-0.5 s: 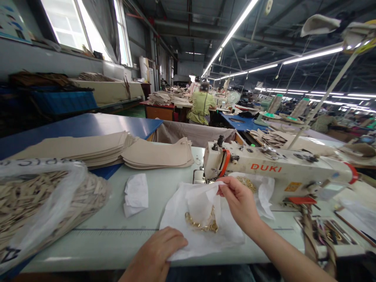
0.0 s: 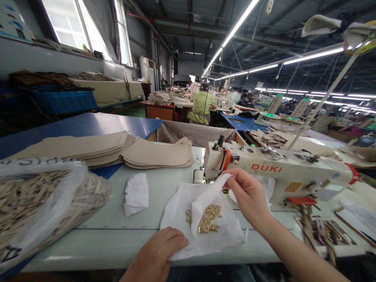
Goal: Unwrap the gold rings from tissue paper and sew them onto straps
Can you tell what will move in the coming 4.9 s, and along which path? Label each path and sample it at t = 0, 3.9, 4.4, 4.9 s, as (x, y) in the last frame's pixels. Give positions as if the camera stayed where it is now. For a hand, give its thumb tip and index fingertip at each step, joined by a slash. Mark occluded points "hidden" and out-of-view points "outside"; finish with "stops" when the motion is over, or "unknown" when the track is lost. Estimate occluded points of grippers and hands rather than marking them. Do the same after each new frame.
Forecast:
white tissue paper sheet: (201, 218) (206, 216) (207, 217) (209, 221)

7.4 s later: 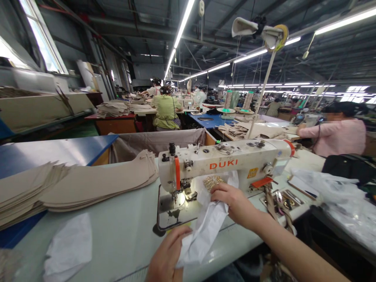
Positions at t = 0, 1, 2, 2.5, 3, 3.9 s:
white tissue paper sheet: (204, 231) (223, 182) (229, 183) (233, 184) (244, 206) (225, 224)
left hand: (181, 248)/(196, 233) (219, 182)/(220, 176) (212, 203)/(218, 194) (211, 207)/(216, 200) (218, 204)/(221, 205) (214, 217)/(215, 214)
right hand: (218, 201)/(210, 204) (230, 193)/(224, 175) (236, 181)/(231, 181) (238, 184)/(236, 184) (244, 206)/(239, 193) (232, 229)/(238, 201)

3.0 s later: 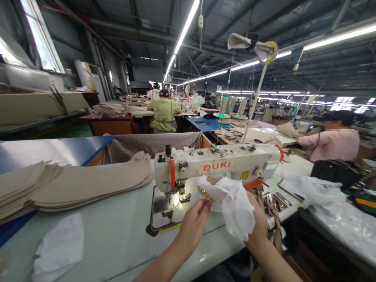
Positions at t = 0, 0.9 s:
white tissue paper sheet: (234, 206) (216, 224)
left hand: (210, 205)/(213, 207) (206, 217)/(208, 215)
right hand: (234, 207)/(230, 194) (222, 229)/(230, 203)

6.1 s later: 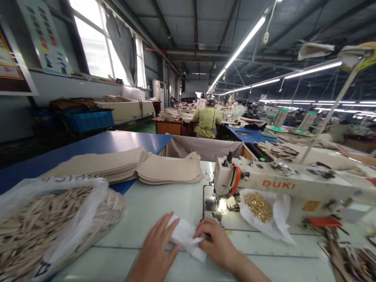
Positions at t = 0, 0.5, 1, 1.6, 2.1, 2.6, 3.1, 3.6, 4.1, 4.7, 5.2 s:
white tissue paper wrapper: (187, 236) (194, 228) (193, 228) (194, 229) (186, 230) (187, 227) (187, 228) (190, 222) (191, 222) (190, 223) (188, 227)
left hand: (176, 243)/(178, 224) (185, 210)/(187, 214) (180, 214)/(181, 205) (172, 234)/(180, 225) (147, 229)/(154, 216) (168, 244)/(173, 227) (159, 233)/(161, 237) (156, 233)/(157, 238) (155, 241)/(161, 240) (165, 240)/(168, 238) (166, 238)/(168, 240)
right hand: (204, 242)/(195, 241) (218, 233)/(215, 213) (218, 233)/(209, 221) (225, 237)/(210, 226) (229, 238)/(215, 223) (219, 236)/(209, 225) (222, 234)/(218, 234) (224, 232)/(227, 234) (230, 235)/(230, 240) (229, 237)/(221, 233) (230, 246)/(215, 225)

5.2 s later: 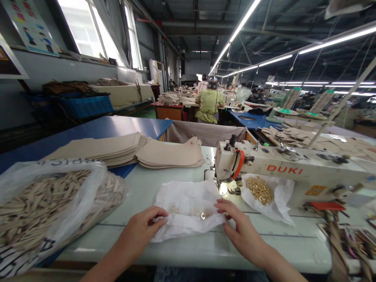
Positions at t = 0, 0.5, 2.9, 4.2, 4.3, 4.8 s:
white tissue paper wrapper: (188, 209) (188, 205) (180, 226) (175, 225) (174, 226) (173, 223)
second bunch of gold rings: (193, 213) hidden (176, 211) stops
left hand: (166, 219)/(168, 220) (170, 189)/(168, 189) (136, 257)/(152, 249) (128, 274)/(153, 258) stops
right hand: (229, 226)/(215, 208) (219, 213)/(213, 205) (202, 196)/(199, 195) (188, 169)/(187, 173) (188, 168)/(187, 171) (186, 161)/(185, 164)

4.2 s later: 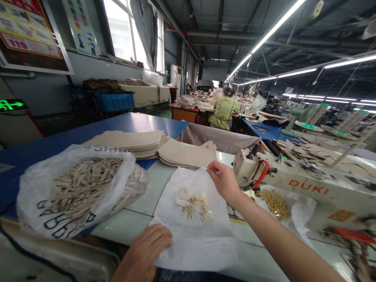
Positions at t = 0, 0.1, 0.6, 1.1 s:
left hand: (151, 257)/(173, 247) (153, 255)/(173, 248) (153, 255)/(174, 247) (156, 251)/(175, 247)
right hand: (209, 170)/(208, 173) (209, 169)/(207, 172) (210, 162)/(208, 165) (217, 159)/(214, 161)

